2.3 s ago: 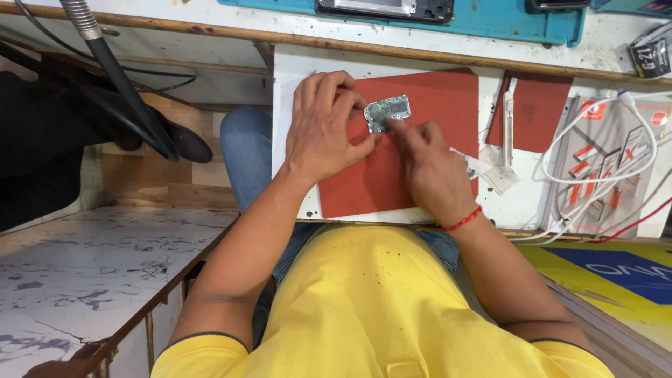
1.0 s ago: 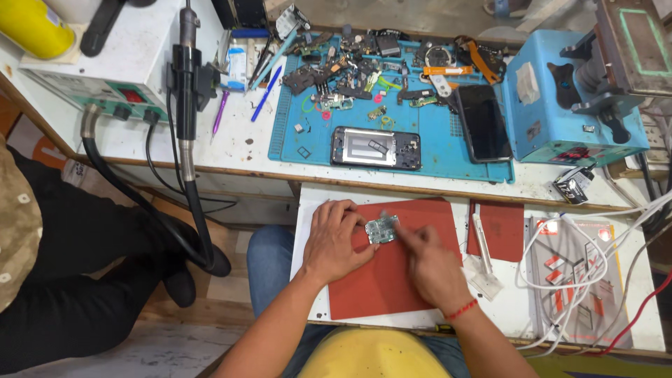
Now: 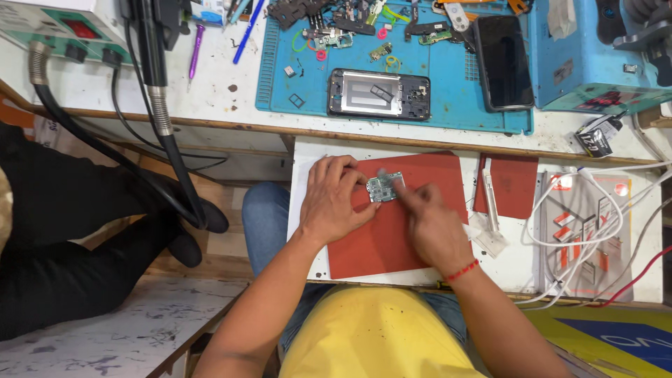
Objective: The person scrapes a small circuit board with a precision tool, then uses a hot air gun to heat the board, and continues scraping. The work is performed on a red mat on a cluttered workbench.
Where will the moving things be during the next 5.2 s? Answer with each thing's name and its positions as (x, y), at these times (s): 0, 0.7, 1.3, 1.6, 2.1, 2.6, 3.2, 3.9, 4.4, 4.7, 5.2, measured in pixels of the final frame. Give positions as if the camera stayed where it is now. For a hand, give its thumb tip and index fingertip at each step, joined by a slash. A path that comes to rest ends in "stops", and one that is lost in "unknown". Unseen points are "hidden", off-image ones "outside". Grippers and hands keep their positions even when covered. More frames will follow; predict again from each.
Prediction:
small green circuit board: (384, 187) (384, 181) (382, 182) (383, 185) (381, 181) (382, 181) (374, 179) stops
small cleaning brush: (385, 176) (383, 181) (384, 177) (378, 185) (373, 183) (382, 192) (398, 168) (383, 182) (378, 166) (373, 176) (379, 164)

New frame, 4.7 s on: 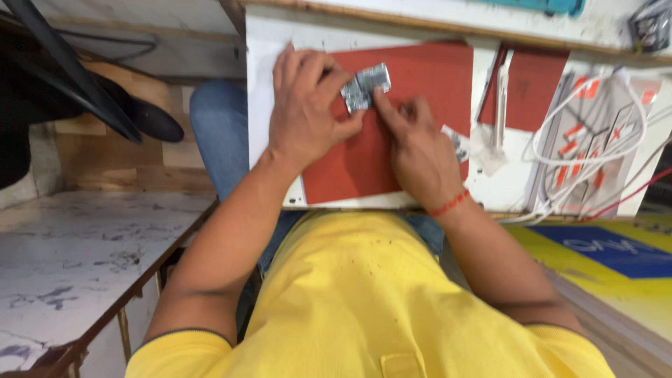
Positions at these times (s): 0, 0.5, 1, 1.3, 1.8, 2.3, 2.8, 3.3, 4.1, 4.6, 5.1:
small cleaning brush: (366, 83) (374, 66) (377, 80) (372, 86) (364, 97) (382, 102) (378, 88) (385, 67) (369, 86) (372, 83) (380, 75)
right hand: (405, 132)/(382, 95) (407, 125)/(386, 88) (408, 129)/(386, 92) (414, 130)/(389, 92) (409, 138)/(379, 100) (417, 139)/(391, 96) (417, 143)/(394, 107) (411, 122)/(391, 87) (407, 129)/(383, 91) (403, 136)/(382, 97) (408, 129)/(386, 85)

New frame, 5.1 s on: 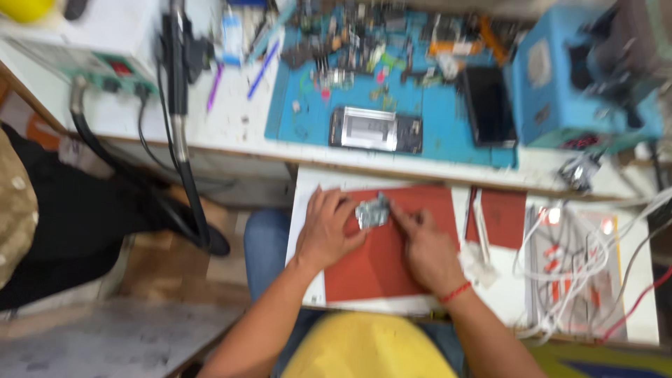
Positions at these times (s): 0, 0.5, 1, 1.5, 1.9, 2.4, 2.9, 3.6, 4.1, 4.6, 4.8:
small cleaning brush: (383, 201) (383, 199) (380, 203) (373, 207) (386, 195) (376, 196) (387, 195) (381, 195) (370, 209) stops

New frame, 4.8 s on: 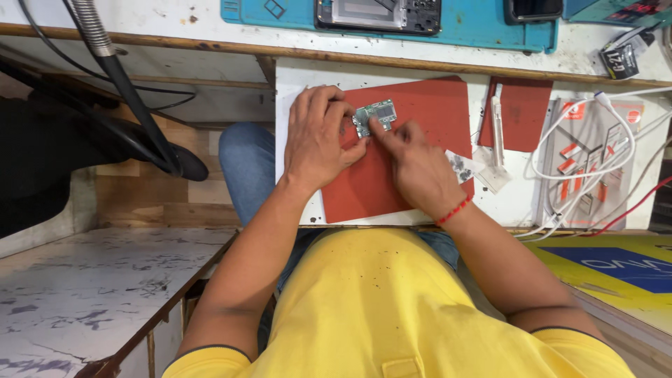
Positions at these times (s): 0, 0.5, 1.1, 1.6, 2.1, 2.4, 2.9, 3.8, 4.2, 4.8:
small cleaning brush: (363, 117) (363, 122) (360, 115) (365, 115) (368, 120) (385, 107) (382, 98) (369, 107) (377, 104) (388, 96)
right hand: (403, 148)/(375, 114) (403, 156)/(371, 121) (402, 153)/(372, 118) (404, 148)/(382, 117) (406, 151)/(383, 120) (415, 148)/(392, 114) (420, 148)/(397, 113) (409, 149)/(386, 115) (408, 143)/(386, 112) (416, 142)/(394, 105)

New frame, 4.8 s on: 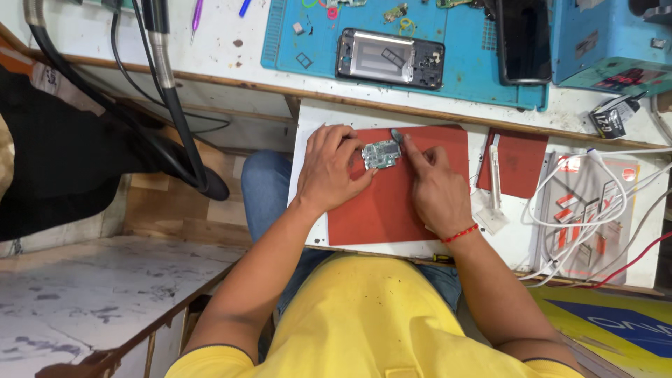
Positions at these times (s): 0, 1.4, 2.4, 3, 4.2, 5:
small cleaning brush: (396, 135) (377, 155) (375, 160) (393, 134) (390, 146) (391, 136)
right hand: (419, 179)/(400, 144) (411, 185)/(389, 154) (409, 186)/(383, 154) (413, 177)/(396, 149) stops

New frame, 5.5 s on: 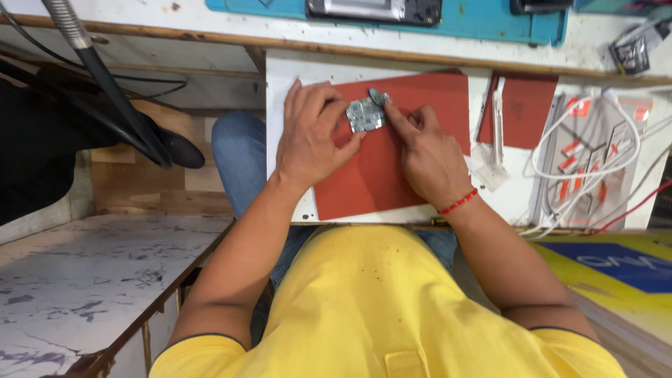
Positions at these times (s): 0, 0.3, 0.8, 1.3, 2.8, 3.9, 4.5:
small cleaning brush: (377, 97) (375, 102) (381, 122) (375, 105) (385, 111) (391, 90) (377, 104)

